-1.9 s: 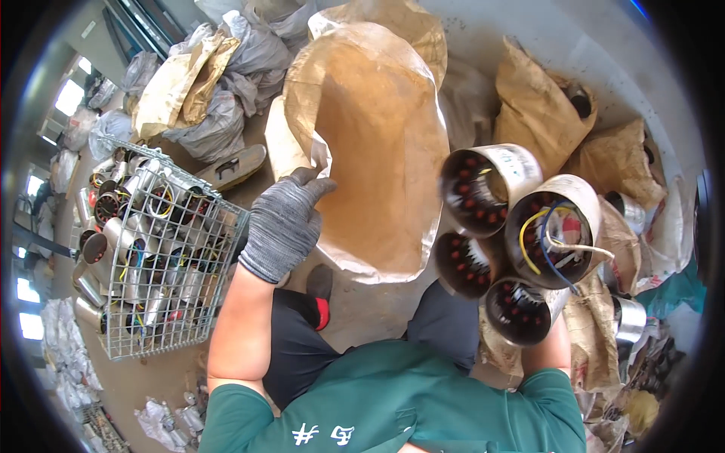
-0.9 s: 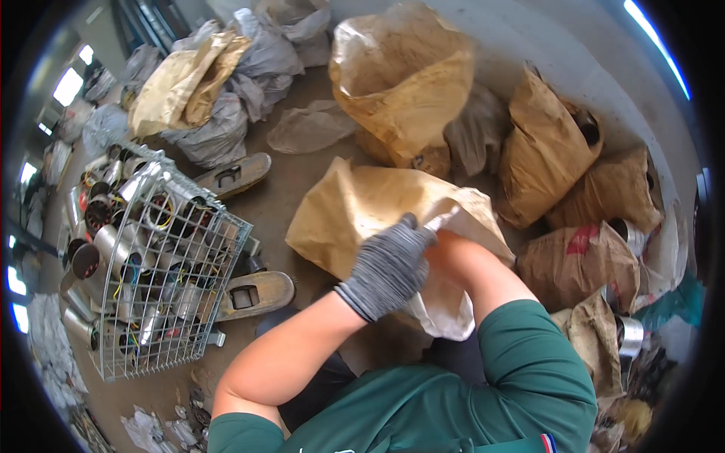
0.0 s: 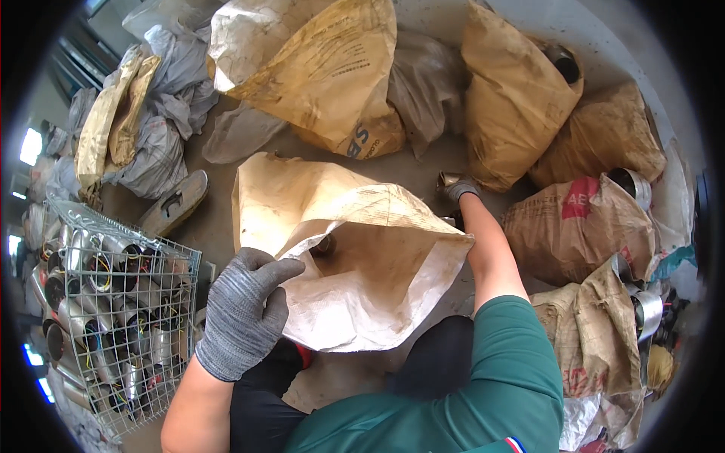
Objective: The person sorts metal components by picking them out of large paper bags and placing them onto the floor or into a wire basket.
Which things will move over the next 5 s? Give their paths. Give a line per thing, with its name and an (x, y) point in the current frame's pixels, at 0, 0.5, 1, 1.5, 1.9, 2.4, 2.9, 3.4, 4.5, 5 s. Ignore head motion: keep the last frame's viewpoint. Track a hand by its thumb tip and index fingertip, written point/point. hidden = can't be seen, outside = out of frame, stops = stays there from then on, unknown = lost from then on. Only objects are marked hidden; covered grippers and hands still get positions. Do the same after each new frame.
brown paper sack with white lining: (346, 249) (358, 243) (369, 239) (353, 237) (350, 232) (346, 243) (295, 223) (280, 234) (347, 120) (484, 101)
small steel motor stator: (450, 185) (489, 187) (360, 250) (351, 262) hidden hidden hidden hidden hidden hidden
small dark motor stator: hidden hidden (467, 221) (467, 221) (469, 222) (521, 358) (622, 407) (577, 54) hidden hidden
left hand: (272, 294)/(296, 270) (284, 272)/(314, 238) (301, 263)/(340, 239) (274, 259)/(306, 230) (333, 276)/(342, 261) (314, 312)/(305, 304) (206, 184)/(215, 187) (147, 226)/(154, 229) (228, 106)/(241, 111) (338, 145)/(342, 139)
right hand: (440, 183)/(455, 169) (495, 209)/(502, 178) (345, 267)/(359, 223) (476, 228)/(488, 225) (465, 225)/(460, 233) (518, 374)/(518, 376) (600, 420)/(595, 426) (585, 80)/(575, 73) (538, 16)/(512, 25) (657, 223)/(647, 202)

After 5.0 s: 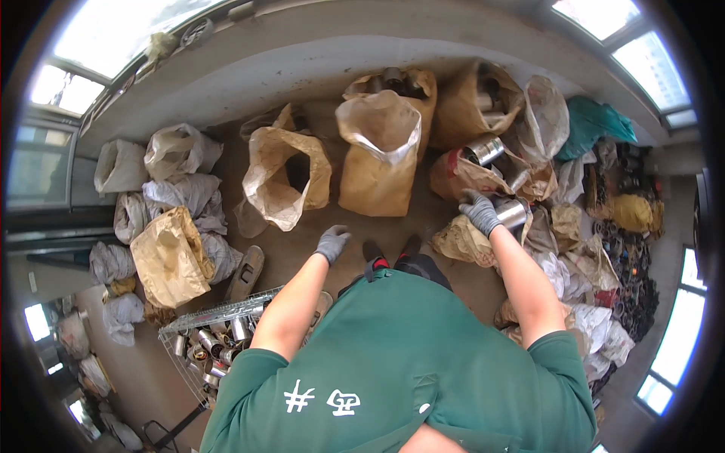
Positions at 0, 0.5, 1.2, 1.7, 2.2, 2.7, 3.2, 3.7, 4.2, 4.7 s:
brown paper sack with white lining: (378, 153) (378, 153) (378, 153) (378, 153) (373, 149) (405, 147) (399, 140) (393, 149) (392, 152) (413, 130)
steel stator with red and yellow wires: hidden hidden (496, 169) (500, 170) (503, 171) (452, 147) (433, 138) hidden hidden hidden
steel stator with red coils: hidden hidden hidden hidden hidden hidden hidden hidden (512, 178) (476, 167)
left hand: (338, 235)/(335, 227) (286, 289)/(286, 289) (322, 231)/(321, 228) (342, 157)/(337, 167) (340, 152)/(339, 152) (371, 154)/(369, 159) (368, 141)/(360, 146) (370, 144)/(360, 145) (371, 147)/(359, 143) (470, 158)/(454, 138)
right hand: (454, 201)/(454, 188) (491, 353)/(491, 351) (499, 211)/(500, 206) (486, 177)/(493, 176) (517, 183)/(514, 181) (453, 139)/(440, 140) (416, 146)/(414, 141) (496, 195)/(493, 194) (516, 190)/(514, 184) (495, 167)/(484, 166)

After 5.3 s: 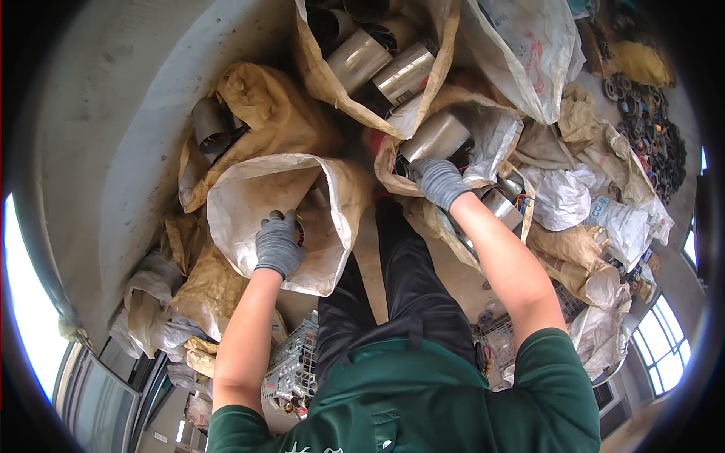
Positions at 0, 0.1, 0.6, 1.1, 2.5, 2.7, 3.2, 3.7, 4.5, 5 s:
steel stator with multicolored wires: hidden hidden (416, 176) (454, 184) hidden hidden hidden hidden hidden hidden
pair of steel stators with red coils: hidden hidden hidden hidden hidden hidden (434, 187) (448, 203) hidden hidden
left hand: (301, 248)/(291, 213) (308, 247)/(302, 213) (285, 245)/(274, 226) (246, 243)/(238, 233) (258, 247)/(248, 235) (261, 248)/(250, 236) (263, 253)/(251, 241) (275, 256)/(268, 239) (275, 271)/(264, 246) (262, 262)/(247, 247)
right hand: (418, 172)/(419, 168) (404, 173)/(408, 172) (412, 186)/(417, 166) (471, 206)/(473, 190) (453, 170)/(454, 166) (447, 175)/(448, 171) (450, 181)/(443, 173) (448, 213)/(449, 195) (304, 239)/(306, 235) (451, 124)/(459, 114)

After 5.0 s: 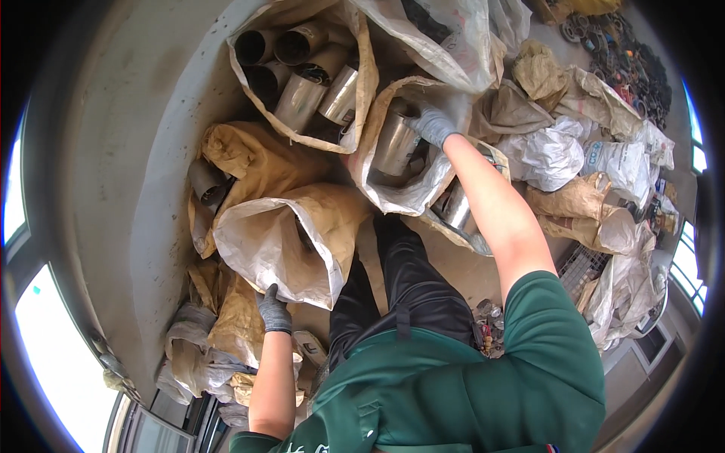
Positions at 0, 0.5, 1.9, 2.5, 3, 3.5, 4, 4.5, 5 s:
large steel motor housing with green label: (398, 140) (417, 129) (426, 175) (438, 177) (434, 171) (401, 174) (396, 155) stops
steel stator with yellow, blue and white wires: hidden hidden hidden (417, 150) (403, 140) (366, 213) (320, 222) (331, 247) (334, 248)
left hand: (275, 288)/(261, 279) (268, 287)/(256, 282) (418, 145)/(412, 149) (422, 158)/(414, 144) (401, 159)/(406, 154) (329, 212)/(330, 204) (316, 232)/(319, 216) (300, 263)/(296, 253) (303, 257)/(303, 247)
right hand: (401, 123)/(408, 111) (418, 140)/(420, 135) (422, 207)/(419, 205) (432, 212)/(428, 208) (430, 206)/(428, 203) (394, 201)/(388, 192) (422, 115)/(419, 113) (409, 118)/(406, 115) (450, 131)/(448, 124)

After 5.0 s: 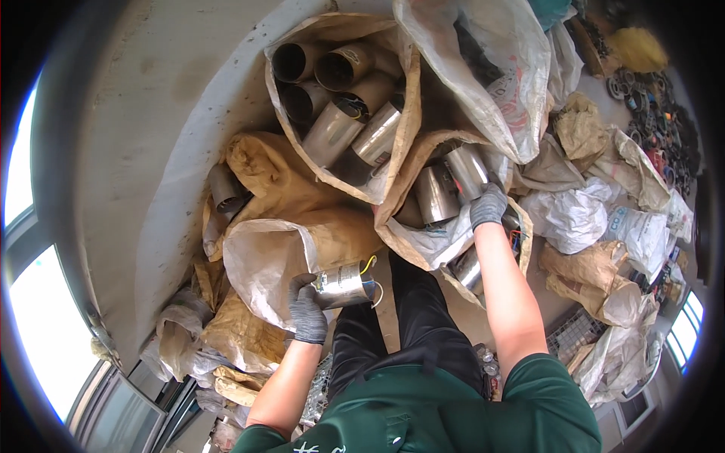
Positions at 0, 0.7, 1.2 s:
steel stator with yellow, blue and white wires: (343, 287) (351, 314) (342, 384)
shiny steel stator with coiled wires: (467, 173) (394, 261) (335, 348)
left hand: (311, 289)/(312, 279) (339, 324)/(329, 302) (331, 384)/(323, 378)
right hand: (483, 185)/(483, 175) (423, 253)/(411, 230) (336, 351)/(324, 327)

